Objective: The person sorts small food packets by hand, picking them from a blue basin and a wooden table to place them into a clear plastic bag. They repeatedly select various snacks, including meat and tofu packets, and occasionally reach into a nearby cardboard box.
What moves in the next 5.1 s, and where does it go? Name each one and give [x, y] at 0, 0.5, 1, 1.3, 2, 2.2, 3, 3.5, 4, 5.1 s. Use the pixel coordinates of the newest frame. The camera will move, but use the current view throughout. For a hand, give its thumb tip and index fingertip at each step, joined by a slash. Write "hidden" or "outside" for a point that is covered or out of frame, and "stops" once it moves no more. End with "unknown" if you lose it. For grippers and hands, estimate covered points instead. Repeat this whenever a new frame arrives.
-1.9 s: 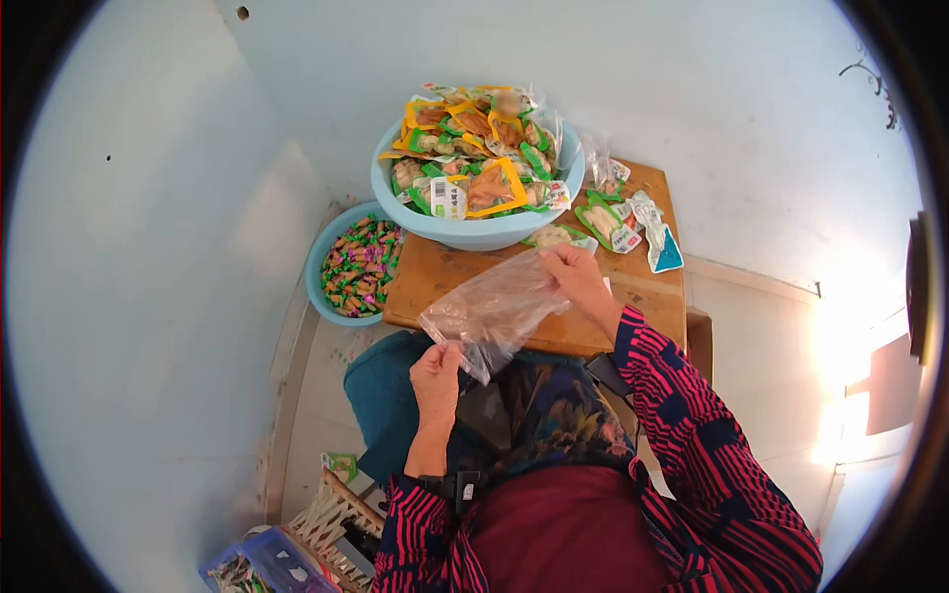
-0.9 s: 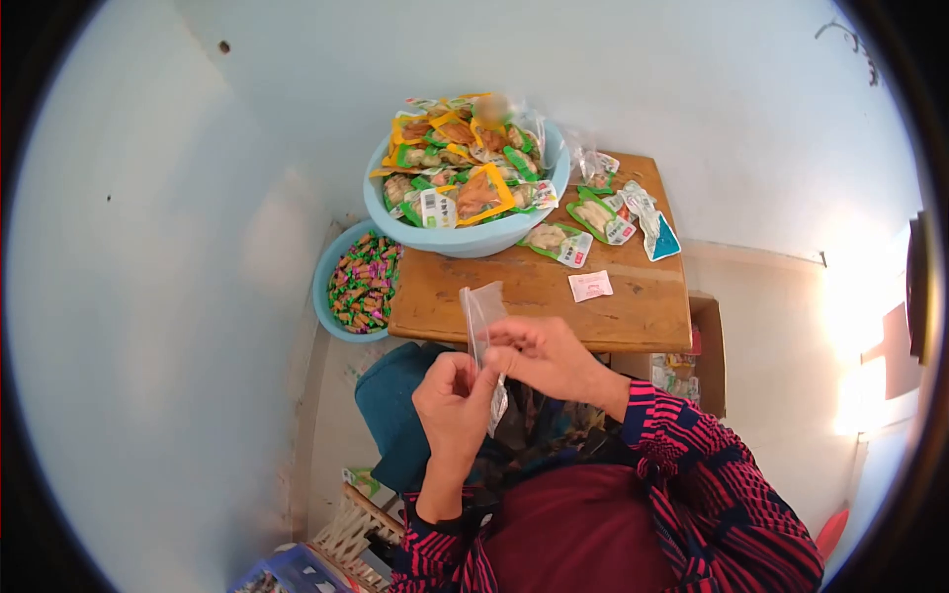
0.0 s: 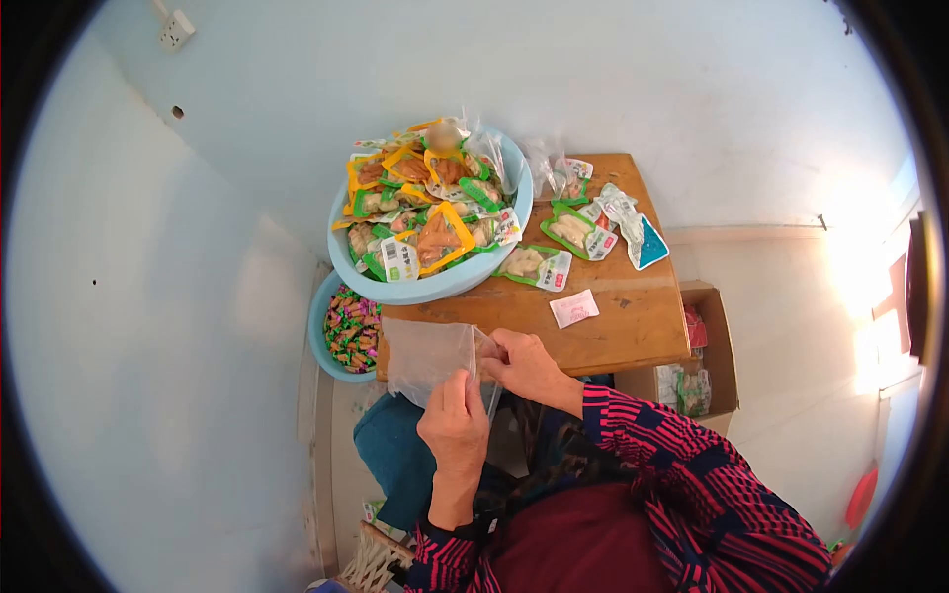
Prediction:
clear plastic zip bag: [437, 362] [458, 346] [449, 341] [447, 343] [458, 342] [461, 341] [470, 338] [470, 338] [479, 339] [470, 342]
green and white snack packet: [534, 267] [534, 267] [534, 267] [530, 265] [559, 271] [571, 283] [581, 320] [573, 336] [583, 357] [565, 323]
left hand: [471, 380]/[463, 374] [480, 365]/[473, 359] [483, 367]/[474, 356] [477, 369]/[470, 361] [487, 363]/[480, 358] [492, 360]/[485, 354] [499, 356]/[492, 350] [502, 356]/[494, 349] [506, 357]/[499, 349] [499, 360]/[493, 355]
right hand: [491, 357]/[491, 353] [519, 320]/[522, 315] [543, 284]/[541, 256] [541, 275]/[551, 253] [571, 265]/[577, 261] [589, 266]/[589, 268] [601, 295]/[596, 300] [593, 302]/[586, 308] [574, 337]/[580, 335] [585, 319]/[594, 302]

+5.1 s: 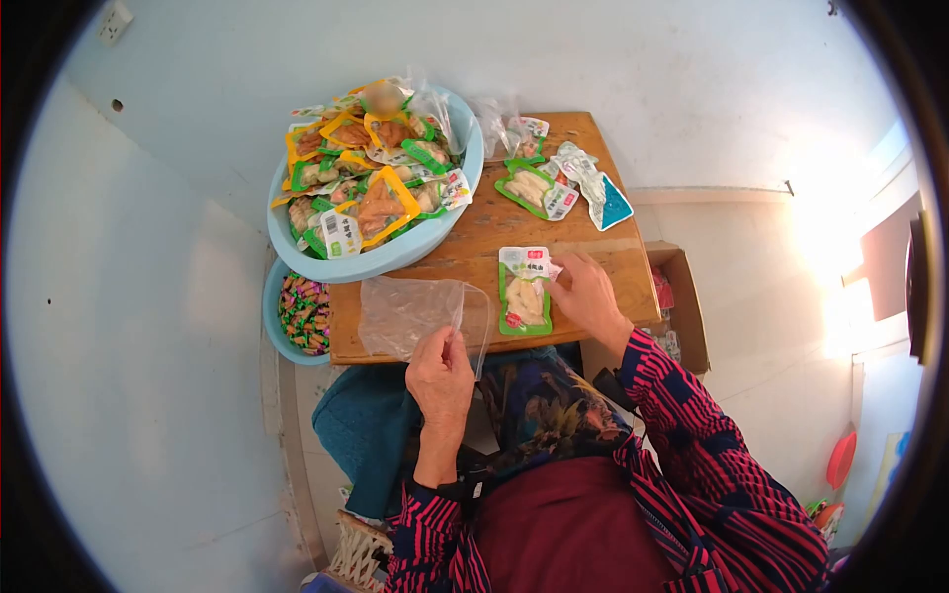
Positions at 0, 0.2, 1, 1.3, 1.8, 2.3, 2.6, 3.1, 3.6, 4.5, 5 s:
clear plastic zip bag: [423, 317] [423, 318] [426, 316] [426, 316] [439, 312] [434, 312] [442, 309] [444, 311] [444, 312] stops
green and white snack packet: [525, 291] [524, 292] [550, 317] [529, 317] [459, 332] [431, 336] [433, 333] [435, 334] [433, 337] [428, 339] [424, 342]
green and white snack packet: [535, 191] [535, 191] [535, 191] [535, 191] [535, 191] [535, 191] [535, 191] [530, 190] [560, 211] [509, 329] [468, 305]
left hand: [455, 335]/[449, 330] [456, 335]/[449, 330] [468, 334]/[462, 325] [473, 330]/[465, 318] [503, 326]/[498, 313] [503, 321]/[497, 309] [498, 324]/[490, 311] [511, 349]/[495, 330] [499, 345]/[490, 334] [500, 345]/[495, 325] [508, 347]/[501, 329]
right hand: [546, 285]/[555, 267] [526, 282]/[526, 243] [574, 285]/[575, 293] [558, 300]/[553, 297] [499, 326]/[488, 317] [488, 313]/[482, 312] [543, 254]/[541, 260] [563, 220]/[552, 200] [573, 193]/[572, 192] [541, 300]/[530, 302] [494, 285]/[482, 277]

